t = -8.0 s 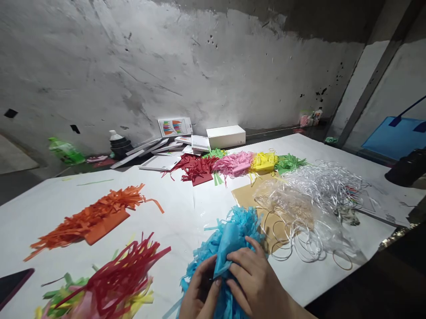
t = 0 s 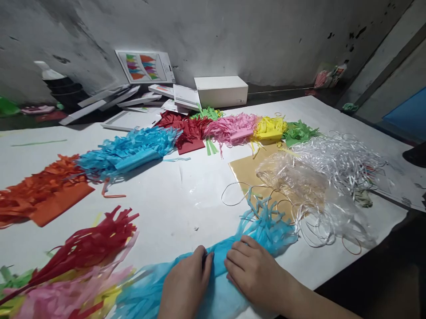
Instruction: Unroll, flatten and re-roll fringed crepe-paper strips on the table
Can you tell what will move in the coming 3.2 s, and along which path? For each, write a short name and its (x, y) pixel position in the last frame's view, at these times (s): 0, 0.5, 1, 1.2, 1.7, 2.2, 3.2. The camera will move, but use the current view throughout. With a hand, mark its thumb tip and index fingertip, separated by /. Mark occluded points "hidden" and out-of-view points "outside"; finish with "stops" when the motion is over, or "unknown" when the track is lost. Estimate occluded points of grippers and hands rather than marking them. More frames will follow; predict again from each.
layered blue fringed paper strips: (214, 273) (215, 277) (214, 278) (215, 275) (213, 281) (215, 281) (218, 282)
left hand: (206, 254)/(206, 265) (215, 281)/(223, 271) (201, 278)/(203, 279) (203, 271)/(203, 278) (207, 282)/(217, 279) unknown
right hand: (229, 263)/(227, 265) (230, 273)/(226, 273) (231, 256)/(235, 261) (234, 245)/(237, 248) (223, 275)/(227, 281) (238, 256)/(240, 263) (239, 262)/(240, 269)

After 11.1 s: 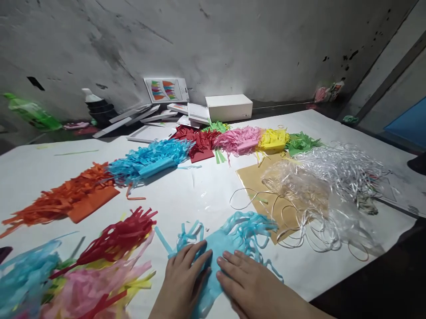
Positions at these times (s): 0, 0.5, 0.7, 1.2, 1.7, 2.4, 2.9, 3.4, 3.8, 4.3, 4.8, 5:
single blue fringed paper strip: (218, 257) (213, 255) (213, 255) (213, 260) (215, 263) (206, 266) (211, 264) (218, 268) (212, 269) (221, 279) (223, 273) (219, 277)
right hand: (235, 296)/(223, 275) (235, 291)/(230, 275) (240, 274)/(236, 276) (232, 283)/(223, 274) (233, 262)/(230, 266) (228, 272)/(220, 268) (223, 281)/(220, 278) (231, 256)/(233, 259) (225, 267)/(226, 276) (236, 270)/(233, 278) (239, 259)/(235, 267) (230, 272)/(229, 281)

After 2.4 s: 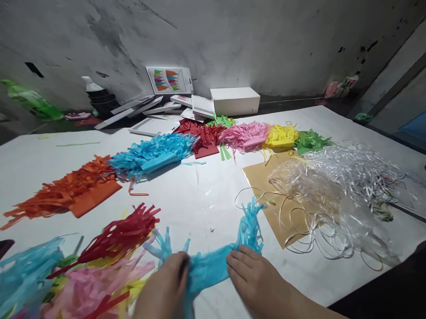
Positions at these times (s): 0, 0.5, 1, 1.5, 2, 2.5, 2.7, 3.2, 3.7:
single blue fringed paper strip: (210, 268) (216, 266) (223, 270) (217, 271) (226, 282) (228, 277) (224, 279) (226, 286) (233, 282)
left hand: (181, 263)/(187, 265) (217, 289)/(225, 278) (205, 275)/(206, 276) (209, 272)/(208, 269) (212, 288)/(220, 289) (212, 278)/(215, 283) (211, 283)/(219, 281) (216, 285)/(221, 293) (215, 281)/(221, 287)
right hand: (234, 276)/(225, 270) (229, 285)/(226, 281) (236, 257)/(238, 261) (231, 269)/(232, 279) (243, 274)/(239, 281) (245, 263)/(241, 271) (235, 275)/(235, 284) (234, 281)/(239, 292) (250, 269)/(247, 278)

